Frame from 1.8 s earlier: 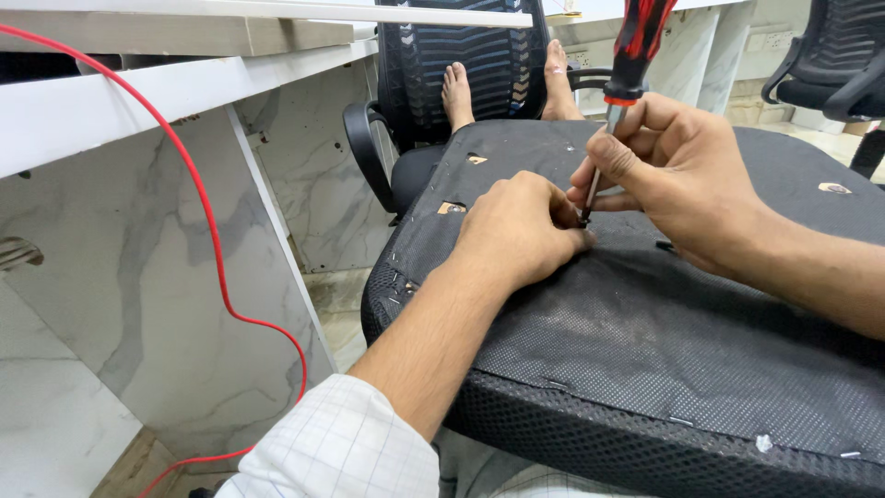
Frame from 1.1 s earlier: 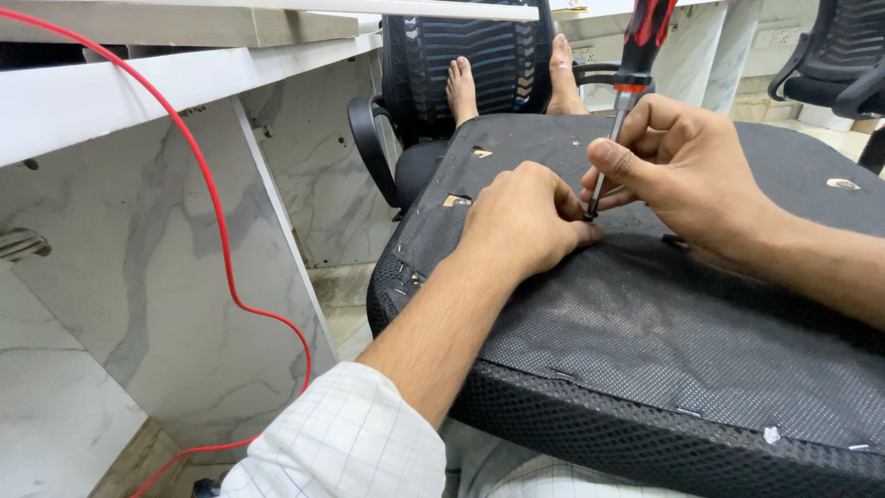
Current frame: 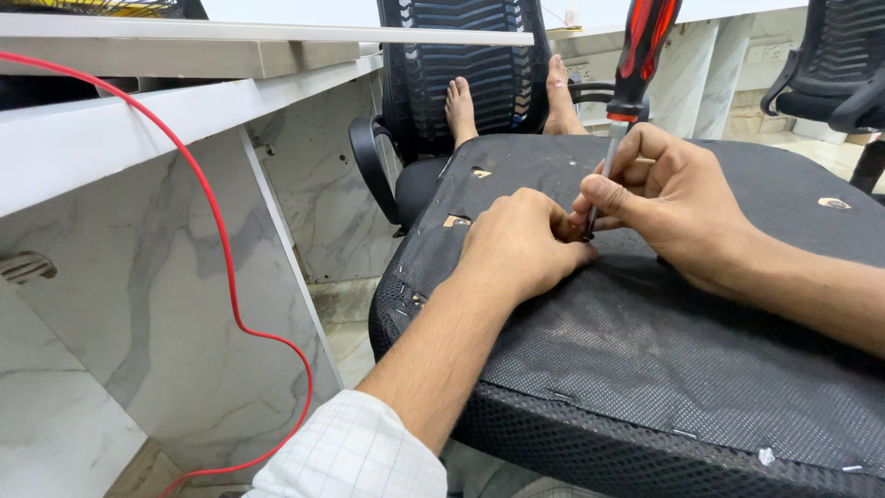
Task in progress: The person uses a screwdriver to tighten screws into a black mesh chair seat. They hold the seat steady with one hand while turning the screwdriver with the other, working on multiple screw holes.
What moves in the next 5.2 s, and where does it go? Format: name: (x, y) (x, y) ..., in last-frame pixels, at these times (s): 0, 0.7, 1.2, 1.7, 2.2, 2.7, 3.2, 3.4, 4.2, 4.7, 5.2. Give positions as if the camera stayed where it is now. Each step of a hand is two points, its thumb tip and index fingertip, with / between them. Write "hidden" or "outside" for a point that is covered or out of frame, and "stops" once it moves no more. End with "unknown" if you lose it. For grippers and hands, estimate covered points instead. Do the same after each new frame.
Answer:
red and black screwdriver: (621, 119) (611, 121) (604, 119) (614, 123) (619, 117) (598, 125) (616, 117) (620, 117) (617, 109) (638, 107) (646, 103)
left hand: (591, 260)/(569, 243) (590, 261)/(567, 245) (592, 259)/(567, 247) (592, 258)/(561, 240) (594, 257)/(564, 246) (591, 254)/(565, 239) (597, 256)/(564, 241) (598, 255)/(570, 238) (606, 244)/(564, 241) (606, 244)/(570, 225) (613, 249)/(572, 221)
right hand: (592, 180)/(597, 178) (601, 172)/(577, 176) (598, 175)/(581, 172) (601, 173)/(573, 175) (604, 169)/(581, 173) (591, 186)/(582, 183) (602, 174)/(585, 177) (599, 173)/(592, 180) (601, 168)/(591, 175) (612, 161)/(603, 163) (614, 162)/(614, 164)

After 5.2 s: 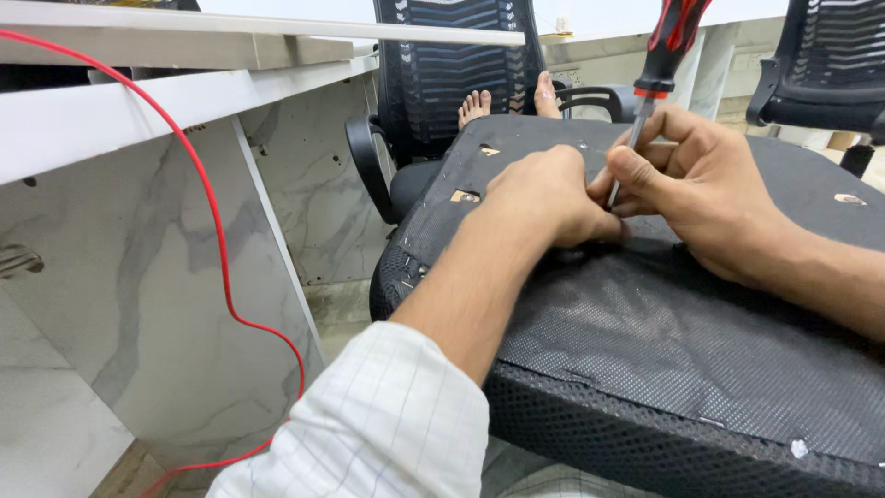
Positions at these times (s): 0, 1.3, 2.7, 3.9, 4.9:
red and black screwdriver: (651, 94) (680, 63) (664, 84) (624, 104) (624, 113)
left hand: (618, 241)/(574, 214) (629, 228)/(597, 204) (622, 230)/(587, 223) (607, 238)/(564, 219) (606, 237)/(560, 215)
right hand: (619, 153)/(618, 156) (658, 123)/(637, 129) (629, 143)/(626, 154) (612, 162)/(587, 167) (611, 167)/(588, 167)

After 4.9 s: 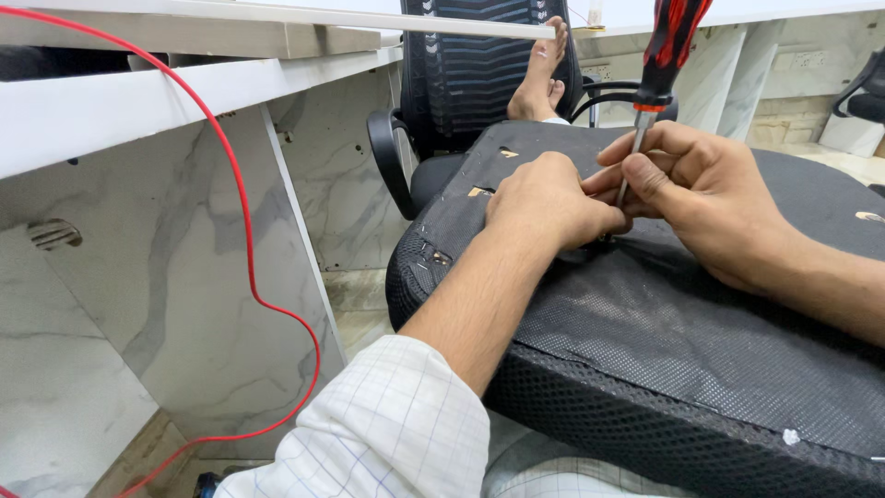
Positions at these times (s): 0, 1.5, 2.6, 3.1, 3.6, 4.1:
left hand: (624, 232)/(578, 209) (636, 229)/(592, 228) (630, 234)/(592, 223) stops
right hand: (632, 162)/(609, 162) (620, 171)/(623, 171) (622, 176)/(618, 175) (627, 169)/(612, 173) (629, 168)/(619, 170) (633, 162)/(623, 171)

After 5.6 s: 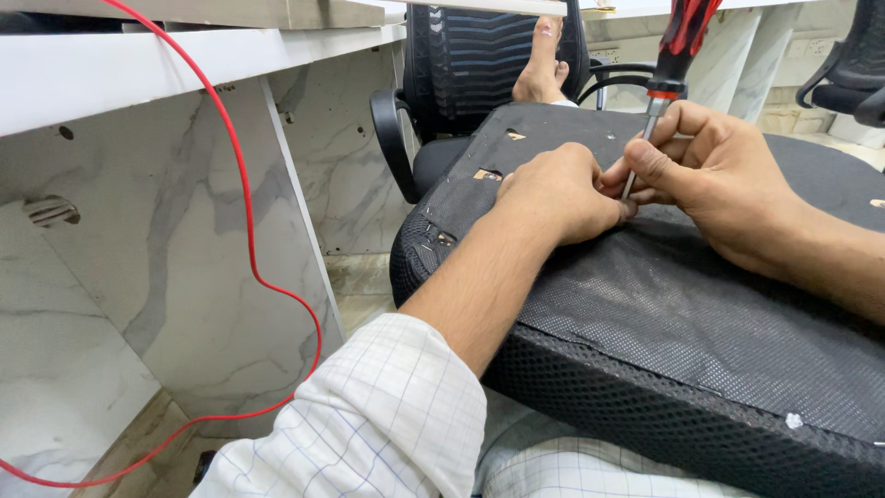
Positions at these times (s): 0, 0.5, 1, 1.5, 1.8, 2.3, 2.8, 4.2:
red and black screwdriver: (664, 94) (676, 99) (668, 100) (666, 97) (665, 100) (661, 102) (647, 105) (677, 103)

